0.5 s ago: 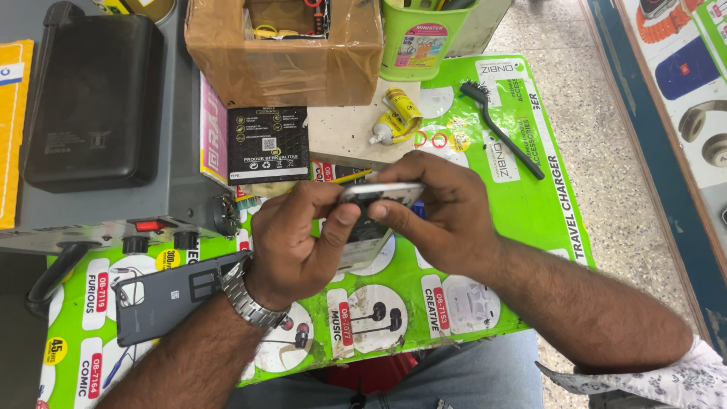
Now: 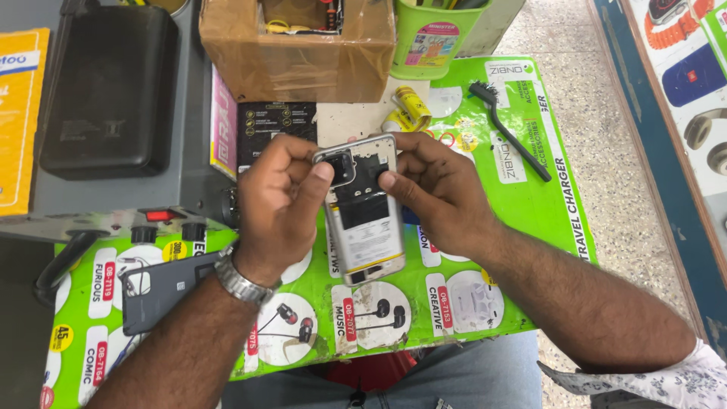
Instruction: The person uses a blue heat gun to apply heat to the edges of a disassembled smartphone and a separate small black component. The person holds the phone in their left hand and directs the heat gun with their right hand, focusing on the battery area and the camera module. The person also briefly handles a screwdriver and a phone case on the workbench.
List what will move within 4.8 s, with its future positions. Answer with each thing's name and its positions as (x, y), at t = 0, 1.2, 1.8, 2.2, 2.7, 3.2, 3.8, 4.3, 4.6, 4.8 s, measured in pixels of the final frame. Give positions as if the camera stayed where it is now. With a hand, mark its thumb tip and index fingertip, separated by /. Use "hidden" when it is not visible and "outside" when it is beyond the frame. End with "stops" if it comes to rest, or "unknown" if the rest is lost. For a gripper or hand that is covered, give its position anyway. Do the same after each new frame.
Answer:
opened smartphone with exposed battery: (363, 209) (370, 268) stops
blue cylindrical flashlight-like tool: (409, 215) (409, 215) (409, 215) (412, 196) (407, 176) (414, 171) stops
left hand: (325, 166)/(322, 157) (310, 175)/(294, 163) (312, 243)/(294, 221) (206, 396)/(174, 394) (186, 393)/(151, 393) (212, 337)/(173, 329) (220, 312)/(186, 313) (313, 272)/(280, 243) (394, 72)/(313, 33) (376, 94)/(308, 44)
right hand: (388, 179)/(380, 146) (393, 163)/(403, 143) (452, 81)/(465, 78) (412, 229)/(404, 182) (425, 232)/(399, 187) (436, 116)/(459, 107) (465, 59)/outside (460, 67)/outside (539, 35)/outside (568, 27)/(591, 2)

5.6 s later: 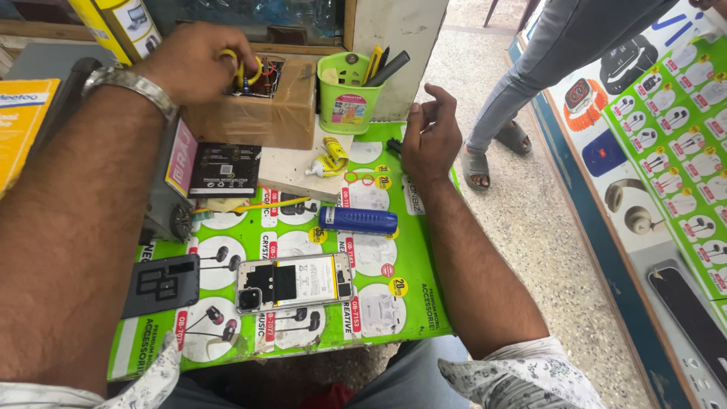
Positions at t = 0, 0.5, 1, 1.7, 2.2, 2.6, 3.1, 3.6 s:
dark phone back cover: (159, 285) (159, 285) (159, 285) (159, 285) (135, 303) (147, 283) stops
thin blue screwdriver: hidden hidden (264, 33) (300, 205) (286, 214) (289, 217) (279, 247) (272, 267)
yellow-handled scissors: (242, 68) (254, 62) (236, 83) stops
left hand: (237, 63)/(250, 64) (234, 77)/(253, 73) (222, 31)/(212, 25) (122, 349)/(63, 300) (163, 325)/(123, 287) outside/(102, 379) unknown
right hand: (417, 104)/(428, 89) (412, 108)/(424, 90) (365, 133)/(381, 102) (312, 193)/(300, 198) (295, 204)/(289, 204) (292, 214)/(290, 203) (283, 251)/(286, 236) (268, 278)/(274, 258)

